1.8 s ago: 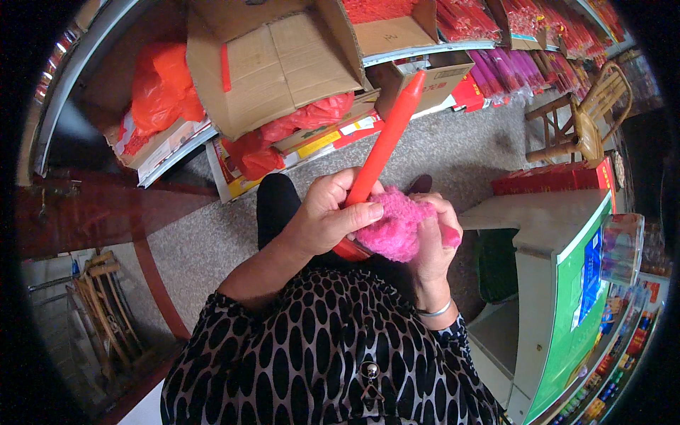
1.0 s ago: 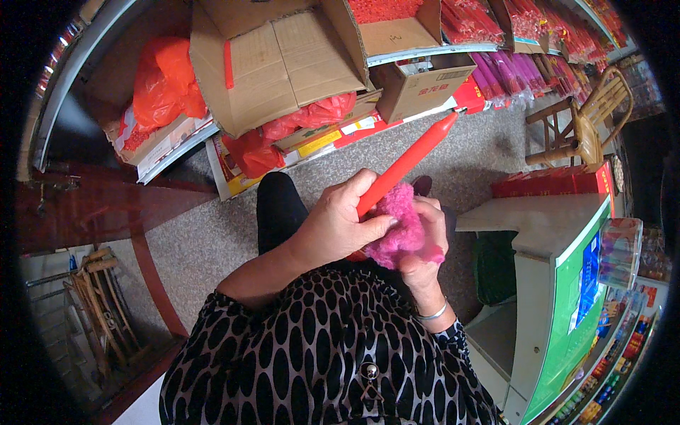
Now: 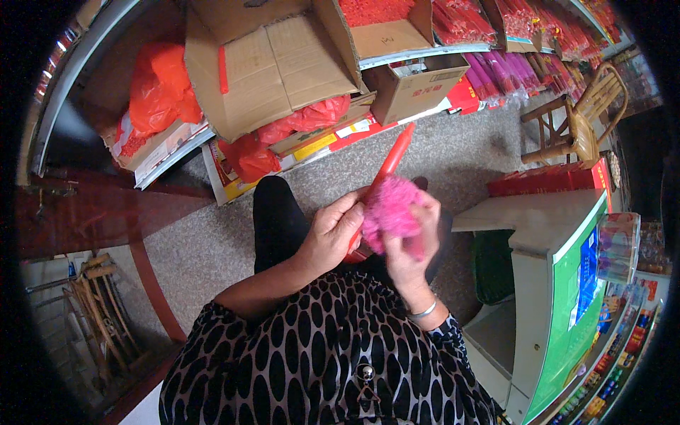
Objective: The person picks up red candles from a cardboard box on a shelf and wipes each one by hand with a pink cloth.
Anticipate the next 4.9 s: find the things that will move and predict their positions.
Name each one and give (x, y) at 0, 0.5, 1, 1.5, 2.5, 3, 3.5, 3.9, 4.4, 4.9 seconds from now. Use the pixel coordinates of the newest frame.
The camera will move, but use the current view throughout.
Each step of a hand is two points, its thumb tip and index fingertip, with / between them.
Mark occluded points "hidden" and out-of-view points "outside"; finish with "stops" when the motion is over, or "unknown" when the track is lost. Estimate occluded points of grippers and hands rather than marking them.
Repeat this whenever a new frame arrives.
red candle: (381, 183) (375, 214) (367, 211) (370, 209) (365, 205) (359, 207) (351, 205) (352, 33) hidden hidden
fluffy pink cloth: (392, 212) (435, 179) (399, 212) (373, 240) (377, 243) (418, 212) (446, 177) (388, 216) (386, 213) (384, 211)
left hand: (359, 204)/(373, 194) (355, 220)/(368, 217) (350, 212)/(364, 216) (354, 210)/(363, 214) (352, 209)/(366, 199) (348, 210)/(363, 204) (339, 207)/(355, 191) (357, 33)/(350, 15) outside outside
right hand: (383, 225)/(404, 206) (437, 184)/(446, 173) (399, 218)/(411, 203) (383, 246)/(395, 232) (386, 252)/(399, 232) (419, 224)/(429, 209) (447, 181)/(450, 182) (391, 215)/(399, 213) (388, 214)/(394, 211) (386, 213)/(390, 209)

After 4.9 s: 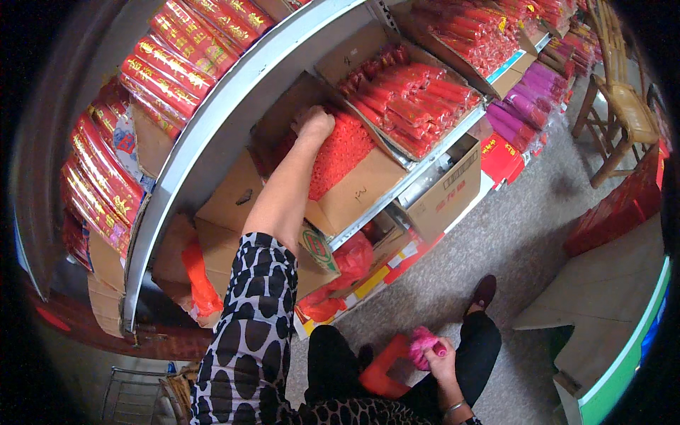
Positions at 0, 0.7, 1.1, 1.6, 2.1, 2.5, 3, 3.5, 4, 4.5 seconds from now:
red candle: (250, 255) (250, 255) (261, 242) (291, 306) (317, 372) (318, 368) (316, 369) (320, 372) (312, 372) (331, 384)
fluffy pink cloth: (424, 347) (433, 346) (444, 344) (427, 352) (350, 329) (330, 393) (337, 401) (358, 384) (382, 357) (393, 345)
left hand: (329, 114)/(320, 111) (263, 262)/(255, 256) (265, 256)/(266, 255) (289, 319)/(296, 314) (314, 389)/(325, 370) (322, 390)/(325, 365) (310, 391)/(321, 372) (305, 383)/(316, 377) (304, 380)/(313, 385) (322, 389)/(333, 397)
right hand: (425, 349)/(431, 344) (434, 342)/(436, 339) (444, 341)/(447, 340) (425, 350)/(428, 342) (352, 336)/(354, 328) (345, 397)/(339, 388) (347, 404)/(348, 399) (362, 390)/(366, 384) (382, 362)/(394, 355) (394, 355)/(402, 349)

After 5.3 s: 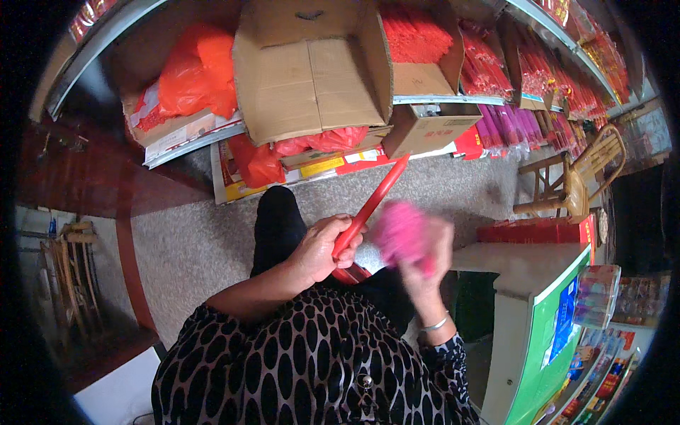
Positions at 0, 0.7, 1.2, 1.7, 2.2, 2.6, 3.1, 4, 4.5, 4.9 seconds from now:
red candle: (371, 205) (371, 213) (366, 214) (369, 158) (400, 12) hidden hidden hidden hidden hidden
fluffy pink cloth: (402, 235) (361, 255) (372, 250) (408, 221) (388, 246) (377, 242) (384, 243) (390, 246) (385, 243) (388, 250)
orange plastic bag: (199, 73) (199, 73) (199, 73) (199, 73) (199, 73) (199, 73) (199, 73) (199, 73) (196, 67) (162, 93)
left hand: (345, 220)/(362, 229) (350, 216)/(361, 224) (348, 215)/(361, 218) (354, 176)/(362, 152) (406, 19)/(394, 8) (396, 14)/(384, 12) (382, 192)/(394, 172) (267, 167)/(255, 158) (248, 70)/(227, 70) (160, 117)/(158, 109)
right hand: (408, 240)/(422, 230) (377, 257)/(391, 245) (384, 254)/(400, 242) (410, 224)/(418, 221) (388, 248)/(396, 245) (380, 245)/(386, 242) (386, 241)/(390, 242) (391, 242)/(393, 236) (388, 242)/(390, 237) (385, 246)/(387, 242)

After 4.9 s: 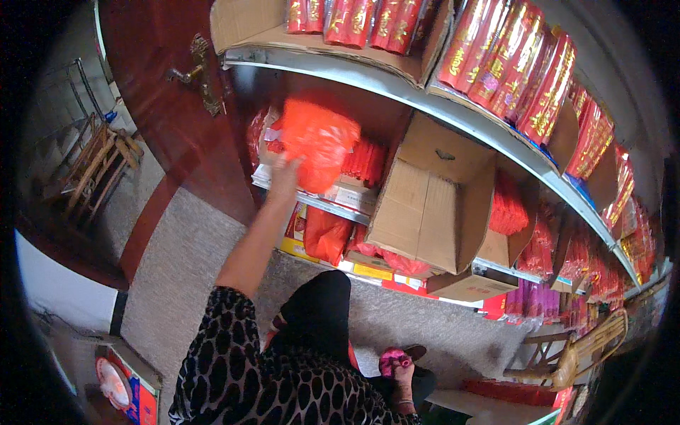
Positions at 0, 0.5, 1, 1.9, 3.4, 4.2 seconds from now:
fluffy pink cloth: (393, 361) (388, 360) (383, 354) (518, 418) (510, 419) (517, 418)
orange plastic bag: (317, 141) (332, 115) (343, 120) (356, 122) stops
large open-front cardboard box: (431, 198) (431, 198) (431, 198) (421, 186) (418, 169) (419, 173)
left hand: (299, 156)/(299, 147) (323, 112)/(322, 107) (346, 149)/(341, 138) (423, 262)/(437, 235) (423, 237)/(437, 218) (425, 238)/(440, 219)
right hand: (392, 357)/(396, 355) (389, 359)/(394, 359) (385, 353)/(392, 354) (512, 421)/(522, 422) (508, 424)/(521, 422) (516, 421)/(521, 423)

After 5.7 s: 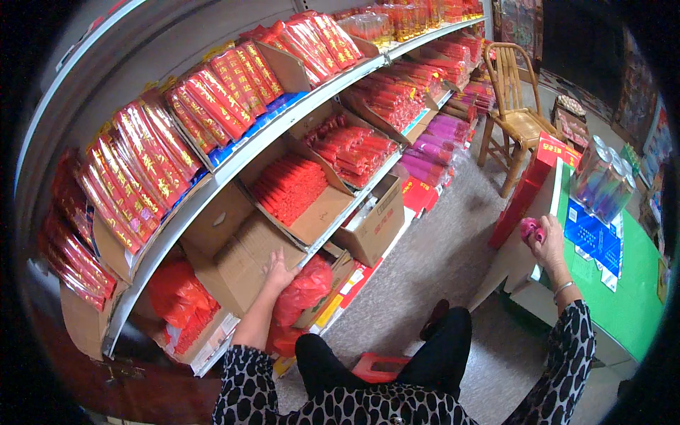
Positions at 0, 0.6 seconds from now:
left hand: (296, 268)/(281, 248) (349, 345)/(339, 331)

